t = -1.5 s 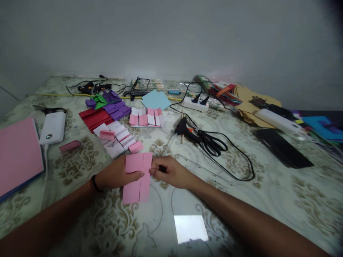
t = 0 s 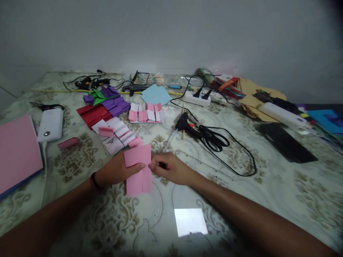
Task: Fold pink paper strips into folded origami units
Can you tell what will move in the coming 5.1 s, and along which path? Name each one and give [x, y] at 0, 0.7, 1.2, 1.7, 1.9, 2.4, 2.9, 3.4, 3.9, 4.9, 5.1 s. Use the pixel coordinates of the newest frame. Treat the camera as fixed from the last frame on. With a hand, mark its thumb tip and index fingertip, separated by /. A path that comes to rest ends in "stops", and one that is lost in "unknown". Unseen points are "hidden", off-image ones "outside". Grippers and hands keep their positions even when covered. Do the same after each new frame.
right hand: [149, 167]/[158, 172] [148, 168]/[158, 172] [148, 168]/[159, 173] [149, 167]/[158, 173] [148, 168]/[159, 173] [149, 167]/[159, 172] [150, 167]/[159, 173] [149, 167]/[159, 173] [149, 167]/[159, 173] [148, 166]/[153, 167] [149, 161]/[154, 164]

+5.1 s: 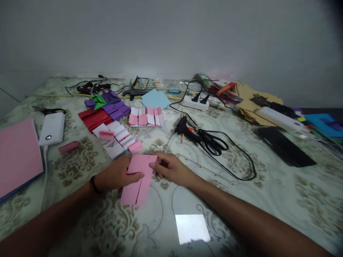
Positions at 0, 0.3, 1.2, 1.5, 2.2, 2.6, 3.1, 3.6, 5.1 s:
folded pink paper strip: [138, 179] [143, 159] [144, 162] [143, 161] [144, 160] [144, 161] [145, 161] [146, 164] [141, 183]
left hand: [142, 173]/[142, 171] [137, 160]/[144, 148] [139, 158]/[145, 154] [135, 159]/[139, 160] [138, 152]/[143, 150] [136, 151]/[142, 152] [140, 155]/[143, 150] [137, 158]/[143, 156] [143, 168]/[147, 153]
right hand: [149, 165]/[154, 168] [156, 152]/[161, 154] [155, 158]/[150, 154] [158, 158]/[154, 156] [154, 156]/[149, 153] [155, 153]/[149, 153] [153, 156]/[148, 156] [156, 158]/[151, 156] [146, 167]/[149, 170]

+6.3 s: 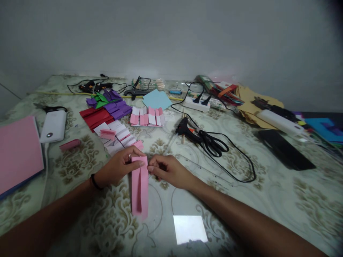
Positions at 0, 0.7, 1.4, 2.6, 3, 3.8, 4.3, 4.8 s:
folded pink paper strip: [140, 185] [137, 191] [139, 194] [140, 193] [139, 191] [139, 188] stops
left hand: [144, 163]/[143, 158] [145, 165]/[145, 164] [147, 168]/[149, 164] [147, 168]/[145, 168] [147, 170]/[147, 166] [146, 168]/[146, 163] stops
right hand: [147, 169]/[152, 172] [148, 167]/[153, 174] [147, 169]/[153, 176] [146, 171]/[155, 176] [146, 169]/[155, 175] [147, 171]/[159, 176] stops

